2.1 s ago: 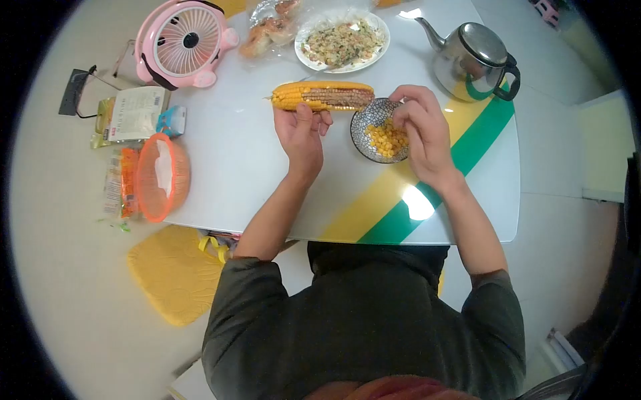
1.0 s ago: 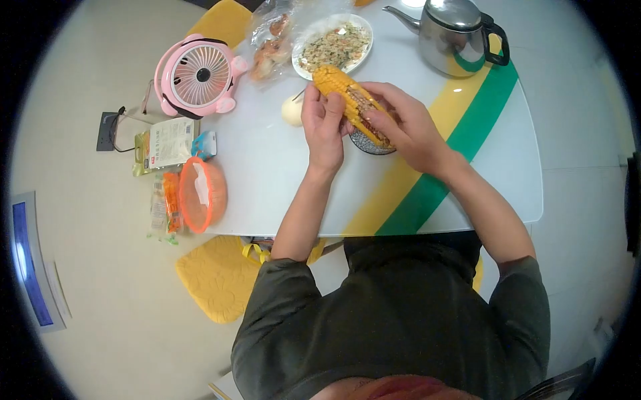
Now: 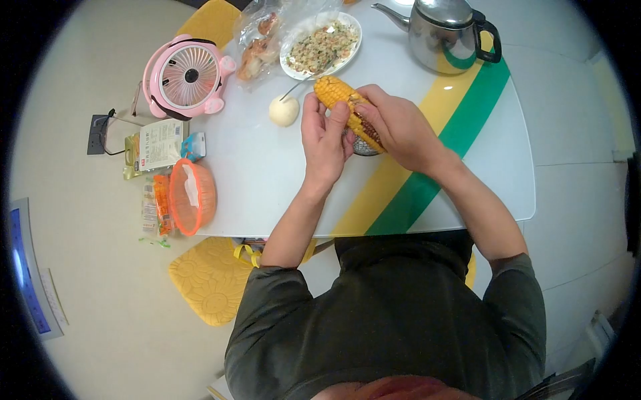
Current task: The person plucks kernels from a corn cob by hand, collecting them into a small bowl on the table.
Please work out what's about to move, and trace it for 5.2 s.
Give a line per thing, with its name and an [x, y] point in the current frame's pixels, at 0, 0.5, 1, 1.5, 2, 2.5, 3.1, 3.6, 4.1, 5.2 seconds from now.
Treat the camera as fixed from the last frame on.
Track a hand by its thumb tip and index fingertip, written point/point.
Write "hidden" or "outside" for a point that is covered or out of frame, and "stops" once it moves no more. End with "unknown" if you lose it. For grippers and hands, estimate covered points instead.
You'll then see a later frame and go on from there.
partly shelled yellow corn cob: [350, 112] [337, 120] [339, 125] [335, 125] [334, 127] [353, 127] [351, 131] stops
left hand: [340, 98]/[338, 96] [313, 98]/[319, 104] [330, 101]/[329, 106] [326, 99]/[324, 106] [320, 100]/[323, 108] [343, 105]/[340, 109] [342, 105]/[340, 112] [344, 105]/[342, 113] [335, 103]/[337, 112] [342, 103]/[341, 112]
right hand: [359, 104]/[364, 107] [364, 103]/[358, 106] [351, 117]/[346, 108] [365, 109]/[360, 102] [359, 108]/[351, 98] [348, 120]/[355, 114] [351, 117]/[362, 119] [355, 118]/[366, 120] [362, 113]/[355, 108] [352, 119]/[362, 111]

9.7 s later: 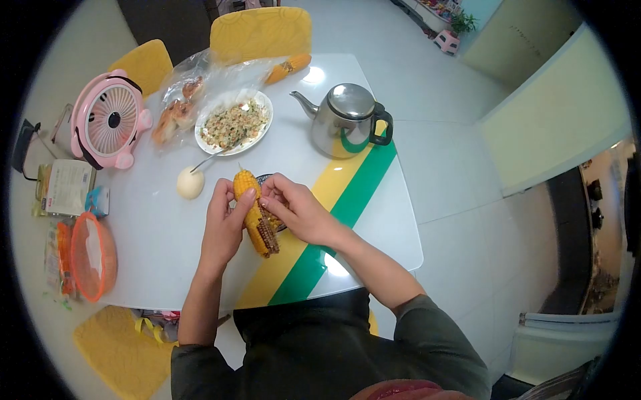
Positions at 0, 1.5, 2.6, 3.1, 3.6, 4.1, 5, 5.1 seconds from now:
left hand: [251, 190]/[246, 195] [241, 190]/[242, 194] [240, 190]/[242, 195] [241, 190]/[241, 195] [239, 189]/[238, 195] [234, 186]/[238, 192] [226, 188]/[235, 184] [228, 188]/[237, 179]
right hand: [261, 201]/[265, 197] [264, 204]/[261, 196] [262, 207]/[259, 196] [262, 207]/[263, 201] [261, 208]/[262, 200] [270, 198]/[262, 183] [263, 201]/[257, 191] [261, 204]/[256, 196]

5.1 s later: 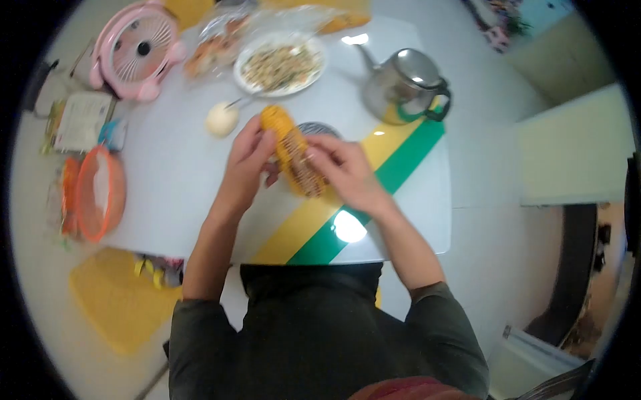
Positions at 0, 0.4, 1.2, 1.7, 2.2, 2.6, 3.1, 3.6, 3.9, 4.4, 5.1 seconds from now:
partly shelled yellow corn cob: [292, 151] [297, 142] [308, 147] [299, 159] [294, 158] [294, 156] [289, 154] [290, 154] [291, 153] [292, 153] [286, 153]
left hand: [273, 128]/[283, 121] [279, 124]/[291, 112] [305, 141]/[300, 117] [296, 134]/[293, 127] [289, 130]/[287, 127] [290, 129]/[286, 128] [285, 123]/[280, 126] [287, 123]/[281, 127] [286, 124]/[281, 125] [287, 123]/[284, 124] [282, 123]/[278, 125]
right hand: [308, 152]/[300, 143] [313, 144]/[304, 130] [312, 147]/[307, 143] [297, 158]/[309, 165] [298, 151]/[306, 161] [301, 148]/[304, 158] [306, 143]/[301, 153] [303, 146]/[302, 155] [301, 147]/[300, 155] [300, 154]/[303, 154] [305, 152]/[299, 142]

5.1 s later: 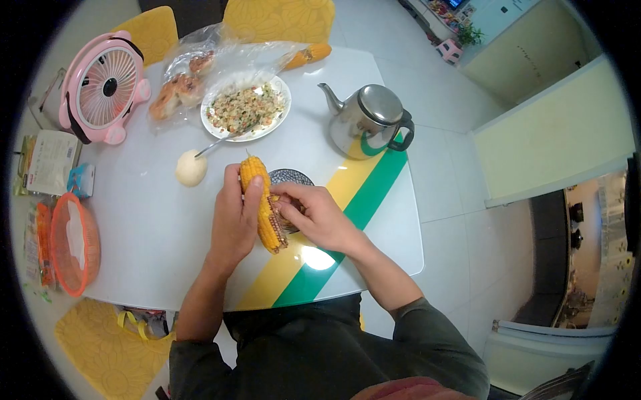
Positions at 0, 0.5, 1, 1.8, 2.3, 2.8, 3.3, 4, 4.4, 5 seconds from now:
left hand: [256, 175]/[251, 175] [267, 182]/[258, 178] [268, 181]/[257, 179] [266, 182]/[258, 180] [267, 180]/[255, 181] [265, 181]/[256, 181] [265, 182]/[255, 182] [266, 182]/[253, 188] [265, 181]/[252, 189] [270, 185]/[256, 189]

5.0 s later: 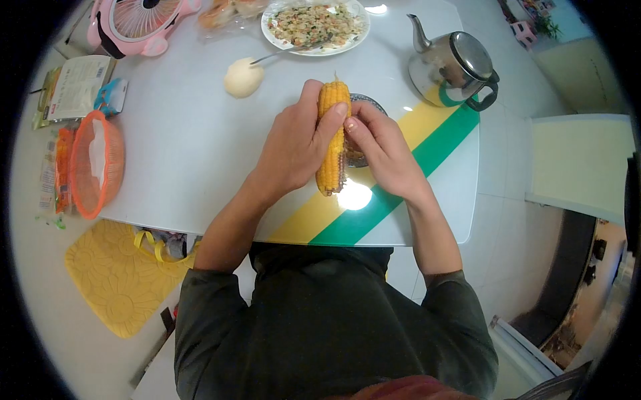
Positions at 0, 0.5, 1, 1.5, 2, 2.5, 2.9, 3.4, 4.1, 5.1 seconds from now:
right hand: [348, 120]/[339, 121] [353, 126]/[347, 118] [348, 118]/[347, 124] [348, 121]/[349, 124] stops

